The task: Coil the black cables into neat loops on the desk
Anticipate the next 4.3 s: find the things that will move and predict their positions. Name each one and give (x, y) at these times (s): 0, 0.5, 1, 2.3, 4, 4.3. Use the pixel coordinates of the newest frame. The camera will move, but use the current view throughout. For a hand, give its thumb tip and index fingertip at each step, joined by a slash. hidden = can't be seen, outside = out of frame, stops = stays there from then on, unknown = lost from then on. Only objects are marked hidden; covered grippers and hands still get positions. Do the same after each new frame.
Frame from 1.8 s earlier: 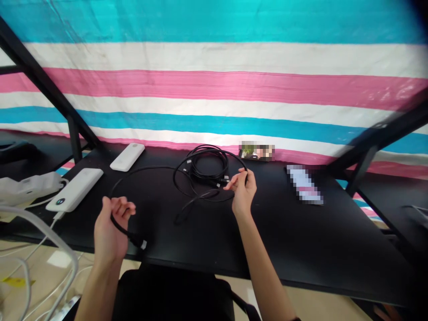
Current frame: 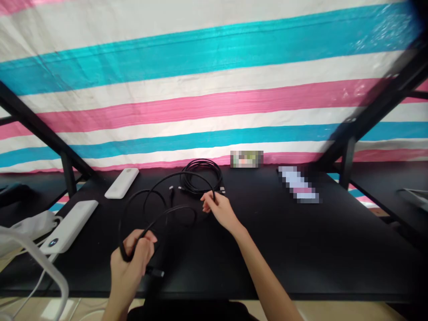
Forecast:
black cable with HDMI plugs: (164, 201) (135, 196) (131, 211) (212, 239) (232, 256) (210, 222)
right hand: (204, 194)/(202, 201) (191, 217)/(194, 214) (236, 181)/(224, 179) unknown

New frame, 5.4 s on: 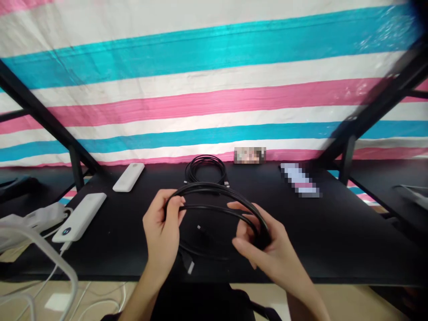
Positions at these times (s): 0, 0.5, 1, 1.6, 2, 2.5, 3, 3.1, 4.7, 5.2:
black cable with HDMI plugs: (215, 210) (226, 216) (230, 214) (223, 239) (212, 249) (203, 236) (213, 251) (213, 253) (197, 227) (207, 231)
left hand: (177, 196)/(179, 201) (208, 214)/(206, 209) (209, 209)/(210, 234) (208, 224)/(195, 251) (210, 249)/(202, 246) (175, 232)/(171, 260) (195, 244)/(179, 278) (194, 245)/(177, 278) (169, 220)/(161, 249) (180, 225)/(172, 257)
right hand: (234, 234)/(229, 209) (272, 224)/(256, 234) (259, 195)/(254, 183) (238, 215)/(228, 211) (212, 236)/(213, 236) (229, 215)/(246, 241) (219, 222)/(223, 199) (217, 227)/(219, 203) (251, 217)/(208, 217) (205, 249)/(202, 221)

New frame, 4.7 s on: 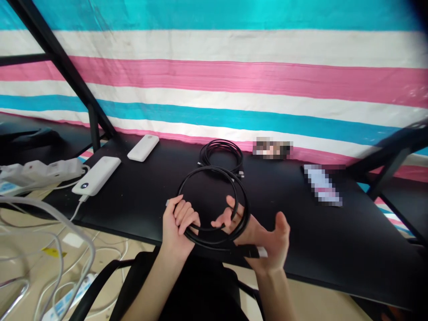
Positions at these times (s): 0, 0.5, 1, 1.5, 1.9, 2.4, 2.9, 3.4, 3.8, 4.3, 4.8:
black cable with HDMI plugs: (214, 208) (226, 213) (235, 225) (234, 258) (236, 286) (221, 275) (225, 253) (227, 229) (213, 190) (223, 149) (220, 155)
left hand: (184, 196)/(173, 220) (193, 202)/(183, 229) (216, 229)/(222, 233) (199, 253)/(198, 212) (214, 263)/(227, 269) (210, 253)/(211, 241) (215, 233)/(226, 213) (196, 219)/(196, 208) (194, 186)/(201, 208) (218, 137)/(210, 149) (207, 156)/(204, 152)
right hand: (280, 210)/(228, 200) (228, 231)/(223, 203) (218, 258)/(223, 273) (243, 319)/outside (239, 314)/outside (223, 263)/(217, 246) (229, 243)/(223, 224) (287, 220)/(277, 208) (238, 185)/(239, 178) (239, 148)/(238, 150) (235, 154)/(239, 153)

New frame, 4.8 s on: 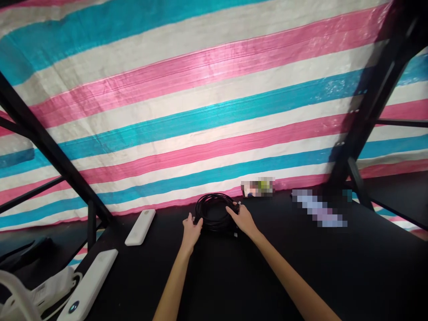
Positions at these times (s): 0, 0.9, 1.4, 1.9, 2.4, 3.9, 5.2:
black cable with HDMI plugs: (215, 210) (214, 211) (214, 205) (216, 210) (218, 209) (217, 211) (169, 221)
stack of coiled black cables: (217, 217) (217, 217) (217, 217) (217, 217) (217, 217) (218, 219) (172, 232)
left hand: (203, 217)/(199, 213) (202, 213)/(198, 210) (199, 209)/(195, 202) (203, 218)/(198, 212) (191, 233)/(193, 234) (234, 236)/(227, 223) (171, 233)/(169, 230)
right hand: (227, 206)/(231, 203) (227, 211)/(229, 210) (229, 208)/(230, 208) (232, 207)/(237, 204) (244, 210)/(247, 209) (242, 216)/(246, 214) (243, 216)/(245, 212)

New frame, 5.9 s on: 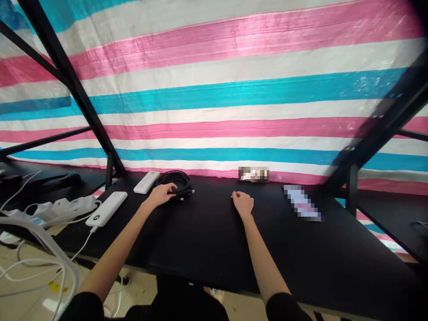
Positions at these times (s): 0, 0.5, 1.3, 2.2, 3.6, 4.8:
black cable with HDMI plugs: (173, 183) (164, 165) (219, 224) (221, 216) (200, 230) (269, 214)
left hand: (177, 193)/(176, 190) (154, 159)/(159, 157) (211, 222)/(212, 219) (168, 203)/(171, 206) (168, 209)/(171, 211) (180, 228)/(176, 241)
right hand: (232, 194)/(236, 192) (232, 193)/(234, 193) (238, 214)/(223, 214) (283, 215)/(275, 220) (218, 240)/(216, 225) (325, 218)/(317, 220)

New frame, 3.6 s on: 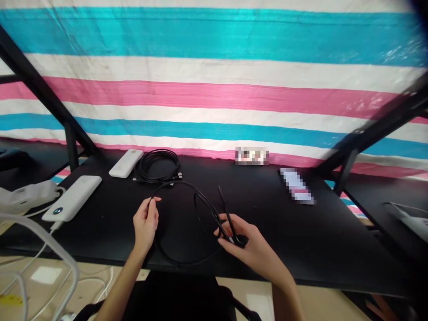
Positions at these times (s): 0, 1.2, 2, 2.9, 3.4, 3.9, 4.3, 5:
black cable with HDMI plugs: (194, 218) (281, 205) (244, 299) (192, 241) (226, 254) (201, 263) (198, 219) (204, 235)
left hand: (155, 200)/(160, 200) (171, 221)/(167, 233) (192, 279)/(196, 282) (102, 252)/(95, 265) unknown
right hand: (220, 238)/(216, 220) (360, 221)/(342, 219) (316, 296)/(282, 271) (267, 251)/(254, 248) (352, 237)/(327, 228) (404, 238)/(394, 248) (262, 222)/(250, 212) (239, 231)/(239, 208)

